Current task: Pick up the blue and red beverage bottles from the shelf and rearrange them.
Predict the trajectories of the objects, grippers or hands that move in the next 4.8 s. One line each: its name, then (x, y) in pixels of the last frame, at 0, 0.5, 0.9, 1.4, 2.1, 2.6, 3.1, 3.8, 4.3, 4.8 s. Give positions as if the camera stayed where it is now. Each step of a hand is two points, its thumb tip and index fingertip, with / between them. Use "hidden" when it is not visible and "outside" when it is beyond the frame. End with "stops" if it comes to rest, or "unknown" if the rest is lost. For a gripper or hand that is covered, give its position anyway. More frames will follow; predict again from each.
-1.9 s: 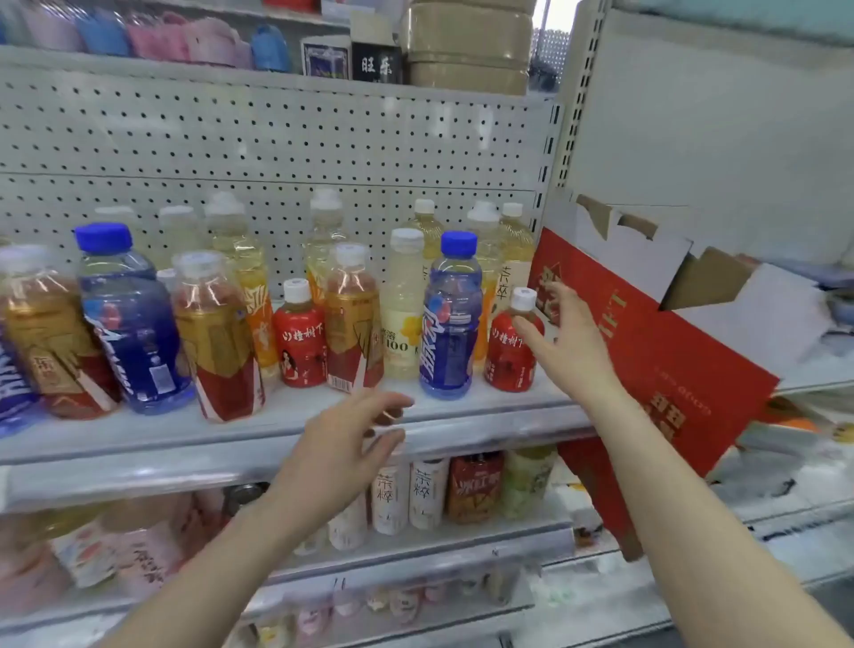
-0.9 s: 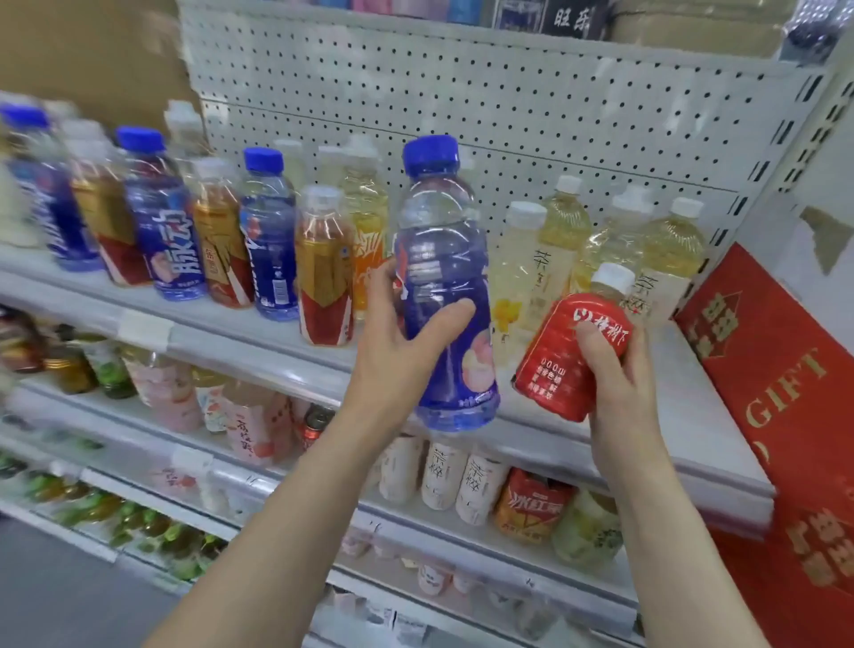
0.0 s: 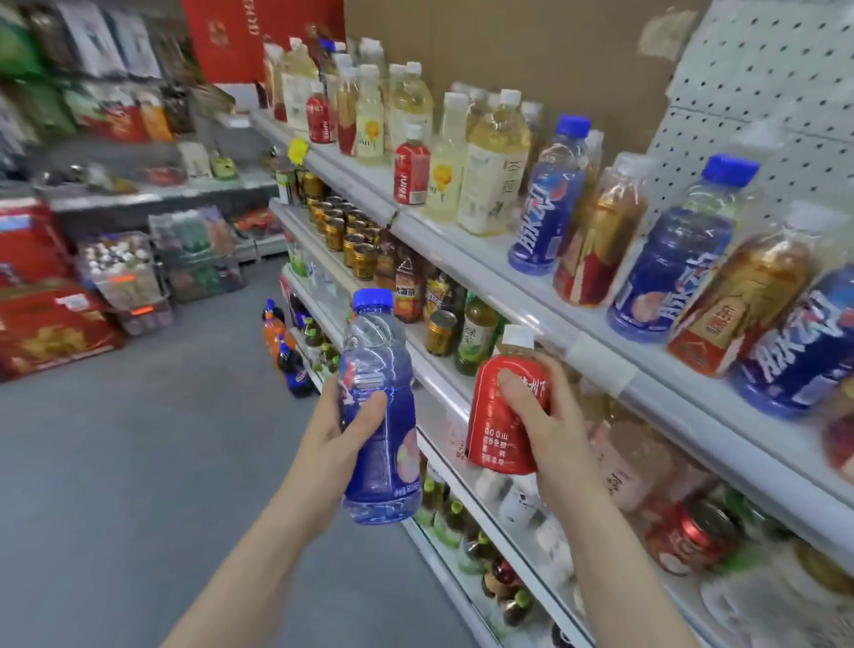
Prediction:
blue drink bottle: (378, 408) (332, 253) (338, 215) (374, 209) (370, 195) (380, 198) (345, 184) (194, 128) (210, 100) (221, 79)
small red juice bottle: (508, 404) (417, 247) (401, 217) (424, 211) (489, 200) (504, 200) hidden hidden hidden hidden
blue drink bottle: (550, 198) (550, 198) (550, 198) (550, 198) (550, 198) (566, 204) (434, 185) (265, 159) (267, 120) outside
left hand: (389, 396)/(378, 368) (337, 245)/(333, 230) (338, 202)/(344, 196) (361, 191)/(394, 195) (358, 178)/(389, 180) (370, 180)/(398, 182) (335, 164)/(355, 167) (183, 111)/(204, 118) (202, 86)/(215, 90) (219, 67)/(227, 63)
right hand: (500, 379)/(514, 350) (407, 231)/(425, 219) (395, 203)/(417, 194) (413, 189)/(464, 193) (489, 197)/(529, 166) (533, 171)/(603, 157) (396, 134)/(442, 116) (235, 121)/(255, 107) (234, 85)/(256, 70) outside

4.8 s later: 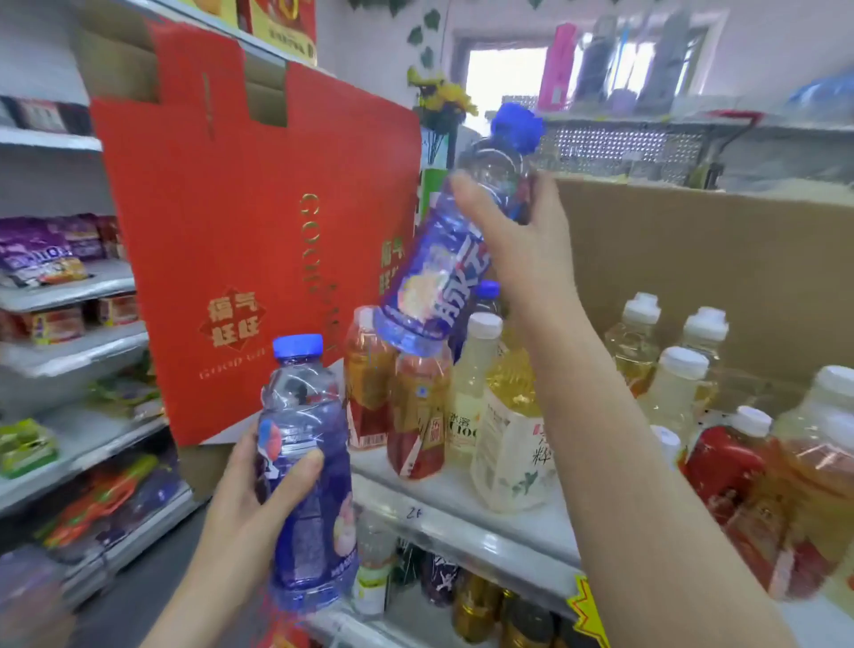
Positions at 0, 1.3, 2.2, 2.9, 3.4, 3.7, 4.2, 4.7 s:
blue drink bottle: (307, 474) (320, 422) (437, 385) stops
blue drink bottle: (456, 234) (433, 329) stops
gold and red drink bottle: (420, 408) (420, 408) (526, 490) (513, 541) outside outside outside outside
gold and red drink bottle: (368, 381) (368, 381) (368, 381) (343, 367) (399, 586) outside outside outside
left hand: (330, 459)/(305, 412) (327, 421)/(316, 381) (460, 405)/(418, 356) (372, 389)/(321, 348) (412, 575)/(419, 524) outside outside outside
right hand: (454, 180)/(490, 169) (379, 367)/(406, 326) (472, 463)/(539, 405) (472, 493)/(522, 451) (589, 609)/(579, 577) outside unknown

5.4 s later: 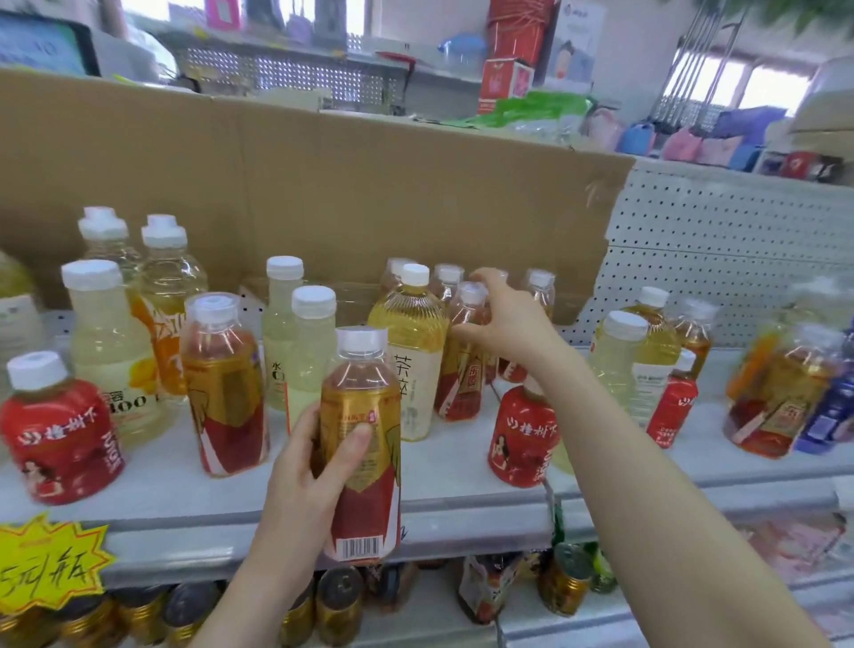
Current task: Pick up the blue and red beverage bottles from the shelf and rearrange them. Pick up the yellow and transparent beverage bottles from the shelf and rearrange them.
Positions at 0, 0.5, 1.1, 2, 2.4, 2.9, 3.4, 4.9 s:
gold and red drink bottle: (360, 446) (430, 410) (533, 380) (529, 374) stops
small red juice bottle: (524, 432) (532, 428) (632, 452) (400, 477) (317, 492) (415, 556) outside (698, 397)
small red juice bottle: (57, 432) (57, 432) (57, 432) (57, 432) (56, 416) (175, 483) outside (716, 457)
gold and red drink bottle: (691, 339) (691, 339) (691, 339) (691, 339) (691, 339) (691, 339) (691, 339) (681, 353)
left hand: (365, 437)/(366, 404) (449, 405)/(421, 372) (554, 383)/(512, 340) (232, 445)/(175, 390) (113, 424)/(11, 389) (199, 509)/(136, 433) outside/(654, 582) (796, 480)/(725, 420)
right hand: (451, 326)/(473, 274) (497, 424)/(545, 382) (590, 448)/(642, 394) (362, 485)/(412, 406) (275, 487)/(348, 416) (368, 545)/(453, 470) outside (680, 332)/(685, 312)

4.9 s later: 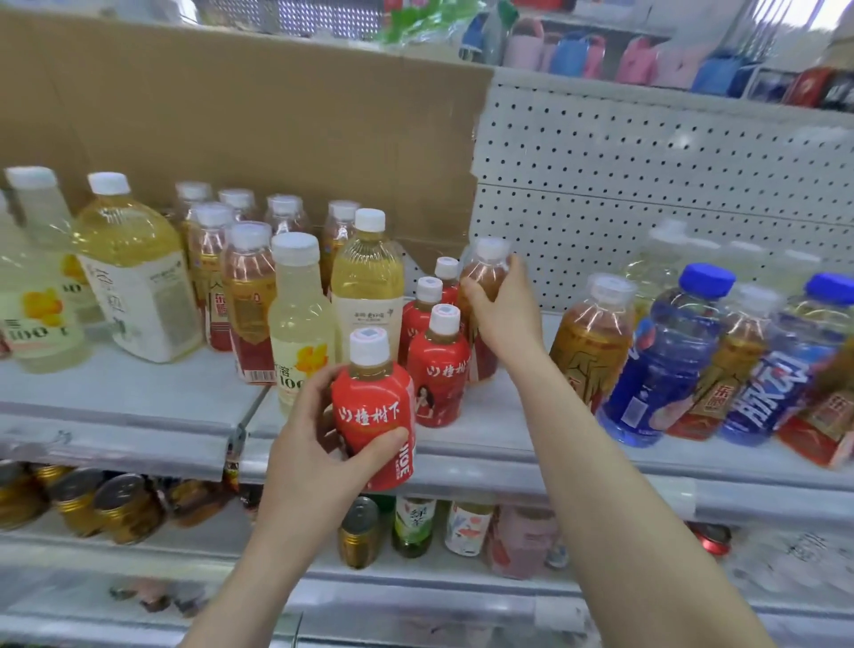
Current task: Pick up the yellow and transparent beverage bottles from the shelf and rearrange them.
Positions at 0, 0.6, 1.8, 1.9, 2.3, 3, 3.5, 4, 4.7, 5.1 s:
small red juice bottle: (374, 412) (455, 369) (490, 304) stops
gold and red drink bottle: (484, 307) (601, 402) (667, 450) (662, 447) (535, 461) (152, 366) (178, 306) (200, 304) stops
gold and red drink bottle: (587, 345) (587, 345) (574, 342) (560, 340) (393, 478) outside outside outside outside outside
large yellow tea bottle with white label: (137, 270) (137, 270) (137, 270) (137, 270) (137, 270) (137, 270) (137, 270) (137, 270) (92, 304) (109, 319)
left hand: (408, 444)/(357, 365) (488, 382)/(437, 325) (612, 370)/(559, 312) (596, 364)/(550, 314) (419, 500)/(382, 438) outside outside outside outside outside
right hand: (466, 279)/(498, 259) (630, 353)/(659, 310) (704, 398)/(726, 362) (704, 395)/(720, 359) (554, 396)/(563, 354) (60, 308)/(130, 271) (126, 263)/(163, 249) (68, 200)/(125, 150) outside/(97, 240) outside/(92, 238)

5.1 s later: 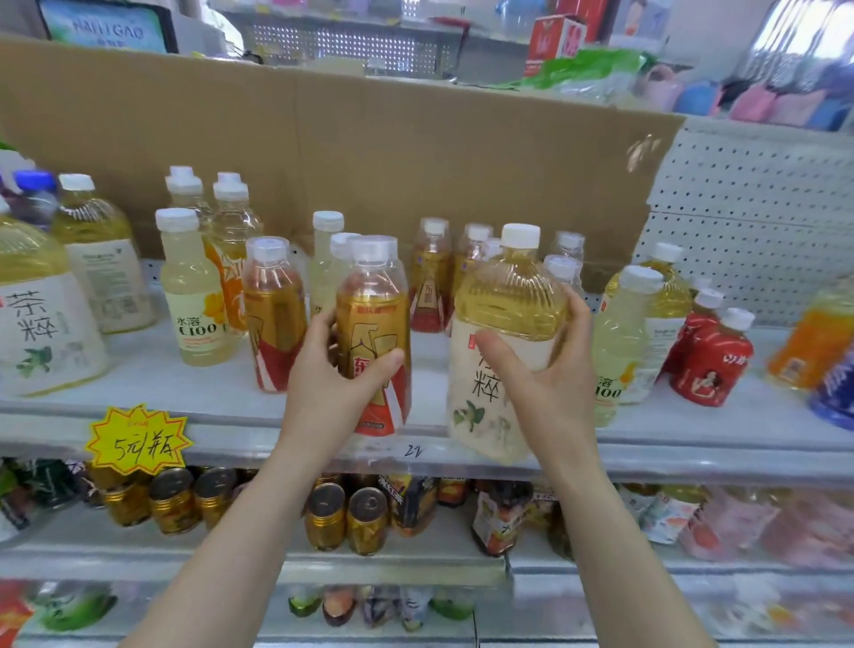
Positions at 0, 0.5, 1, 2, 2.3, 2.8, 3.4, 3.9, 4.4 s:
gold and red drink bottle: (372, 337) (433, 315) stops
large yellow tea bottle with white label: (504, 345) (573, 395) (626, 442) (850, 472) outside outside outside outside outside
pale yellow C100 bottle: (619, 345) (619, 345) (619, 345) (742, 364) outside outside outside outside outside
left hand: (400, 349)/(356, 305) (458, 333)/(416, 293) (490, 380)/(472, 322) (784, 417)/(733, 374) outside outside outside outside outside
right hand: (475, 334)/(551, 280) (551, 381)/(629, 331) (610, 426)/(688, 388) outside outside outside outside outside outside

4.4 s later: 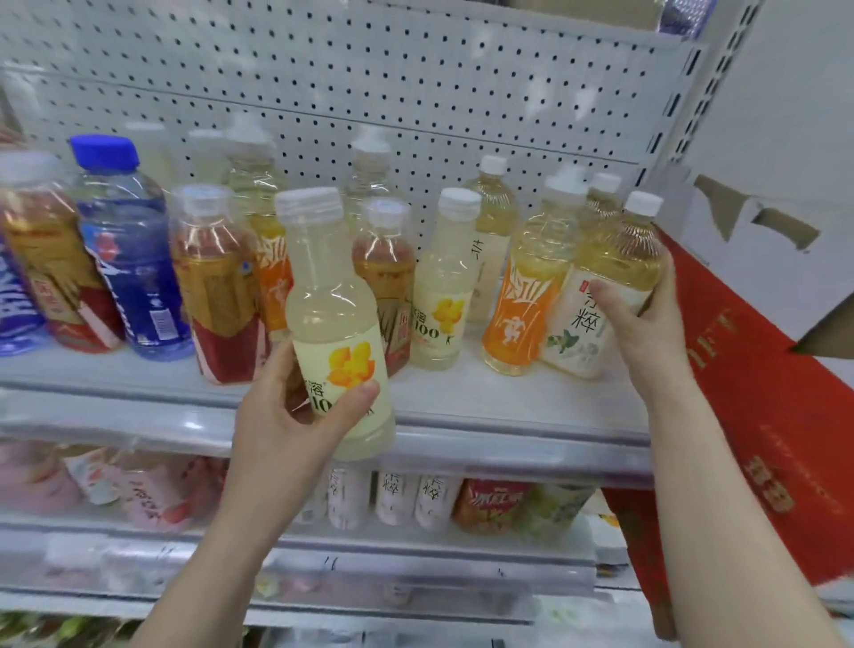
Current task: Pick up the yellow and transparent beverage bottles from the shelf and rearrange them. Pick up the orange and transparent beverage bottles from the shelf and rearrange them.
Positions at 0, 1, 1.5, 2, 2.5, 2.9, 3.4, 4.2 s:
pale yellow C100 bottle: (335, 327) (379, 339) (474, 311) (471, 310) (471, 310) (471, 310) (471, 310) hidden
clear bottle with orange label: (532, 274) (556, 284) (634, 303) (543, 333) (216, 397) (43, 417) outside outside
gold and red drink bottle: (386, 285) (386, 285) (386, 285) (386, 285) (386, 285) (371, 294) (119, 364) outside
left hand: (376, 394)/(345, 335) (414, 400)/(374, 338) (501, 358)/(458, 311) (563, 430)/(524, 352) (247, 497)/(224, 411) (15, 523)/(41, 430) outside outside
right hand: (590, 286)/(636, 242) (538, 246)/(611, 211) (632, 267)/(695, 232) (562, 279)/(588, 230) (347, 307)/(419, 237) (321, 325)/(407, 291) (26, 392)/(166, 317) outside

